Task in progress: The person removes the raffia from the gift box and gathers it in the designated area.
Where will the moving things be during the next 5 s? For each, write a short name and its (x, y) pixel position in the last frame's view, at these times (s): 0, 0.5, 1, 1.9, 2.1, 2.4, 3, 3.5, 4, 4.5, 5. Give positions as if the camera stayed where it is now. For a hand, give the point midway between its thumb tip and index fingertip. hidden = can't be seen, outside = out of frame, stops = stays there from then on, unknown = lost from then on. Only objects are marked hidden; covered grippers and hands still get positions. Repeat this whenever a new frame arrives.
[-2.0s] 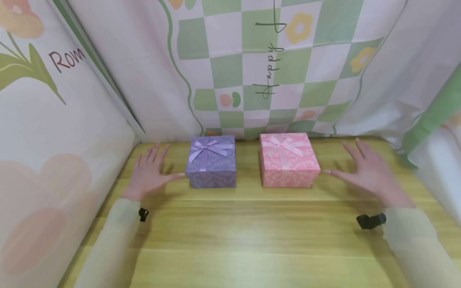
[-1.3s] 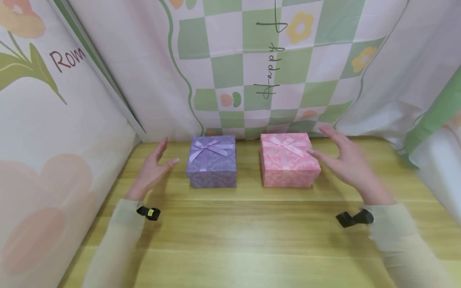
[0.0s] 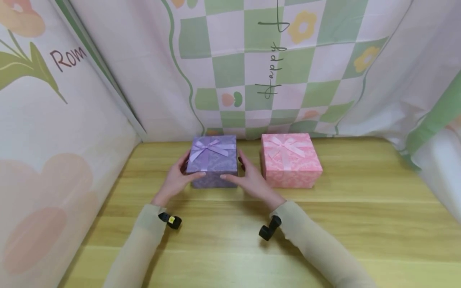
purple gift box lid with bow: (212, 154) (212, 155) (212, 155) (212, 154) (212, 152) (212, 151) (212, 149) (211, 147) (208, 144) (210, 140) (210, 139)
left hand: (206, 161) (208, 161) (208, 161) (206, 159) (206, 158) (206, 156) (206, 155) (205, 153) (199, 148) (197, 143) (196, 141)
right hand: (240, 160) (239, 160) (239, 159) (238, 158) (239, 157) (239, 157) (239, 155) (239, 152) (238, 148) (243, 143) (245, 142)

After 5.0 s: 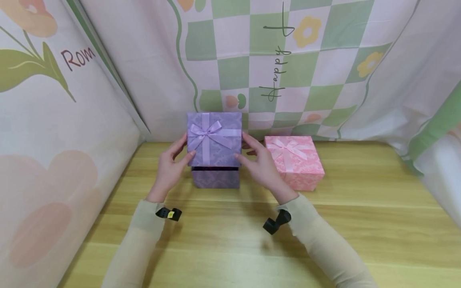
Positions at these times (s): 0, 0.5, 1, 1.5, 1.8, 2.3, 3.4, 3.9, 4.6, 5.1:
purple gift box lid with bow: (214, 139) (214, 135) (214, 134) (213, 135) (215, 138) (215, 140) (205, 139) (195, 137) (172, 132) (157, 143)
left hand: (200, 142) (201, 140) (201, 141) (202, 141) (201, 142) (199, 141) (189, 149) (178, 147) (154, 143) (138, 152)
right hand: (248, 143) (248, 142) (249, 140) (251, 138) (252, 138) (252, 140) (239, 149) (227, 150) (206, 145) (187, 163)

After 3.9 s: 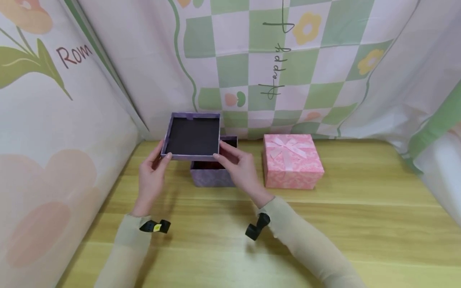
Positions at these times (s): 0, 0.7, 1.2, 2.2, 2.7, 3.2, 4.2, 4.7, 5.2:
purple gift box lid with bow: (193, 136) (169, 130) (155, 142) (165, 167) (165, 167) (156, 163) stops
bunch of red raffia: (210, 166) (210, 166) (210, 166) (210, 166) (210, 166) (210, 166) (210, 166) (210, 166) (208, 154)
left hand: (176, 146) (152, 142) (136, 151) (149, 173) (150, 174) (162, 155) (213, 153) stops
right hand: (226, 149) (205, 144) (186, 162) (187, 184) (186, 184) (194, 193) (235, 199) (235, 158) (215, 153)

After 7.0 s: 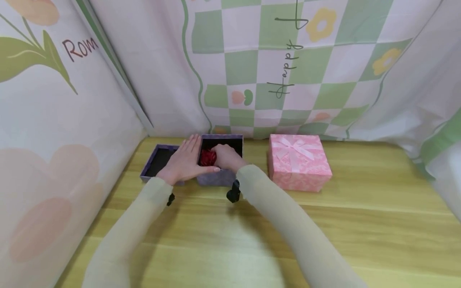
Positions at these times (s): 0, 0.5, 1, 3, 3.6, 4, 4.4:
bunch of red raffia: (209, 158) (210, 151) (212, 148) (214, 173) (216, 199) (213, 209) (211, 212)
right hand: (221, 162) (222, 152) (222, 142) (221, 163) (221, 190) (217, 199) (215, 204)

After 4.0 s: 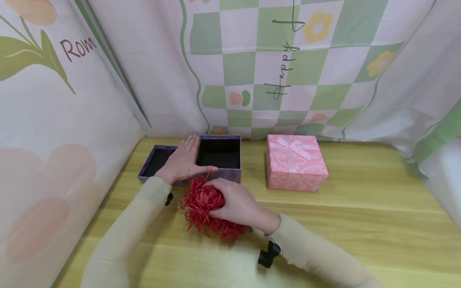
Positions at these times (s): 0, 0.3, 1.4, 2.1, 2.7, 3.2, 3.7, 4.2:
bunch of red raffia: (211, 209) (209, 212) (206, 218) (207, 219) (210, 214) stops
right hand: (215, 199) (213, 204) (208, 209) (207, 204) (221, 192) (244, 188) (277, 181) (312, 163)

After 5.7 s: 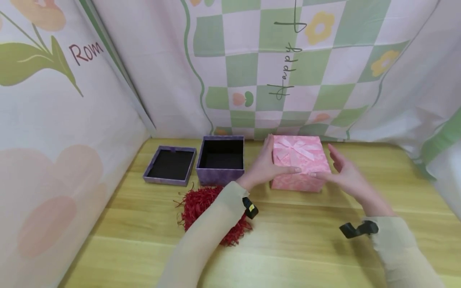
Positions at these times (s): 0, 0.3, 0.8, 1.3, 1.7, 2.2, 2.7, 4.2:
pink gift box lid with bow: (300, 155) (300, 156) (301, 156) (300, 156) (300, 155) (301, 154) (303, 150) (310, 144)
left hand: (295, 149) (291, 155) (295, 157) (291, 158) (292, 157) (294, 154) (294, 151) (299, 141)
right hand: (331, 157) (329, 159) (326, 160) (324, 160) (324, 159) (326, 158) (328, 154) (340, 142)

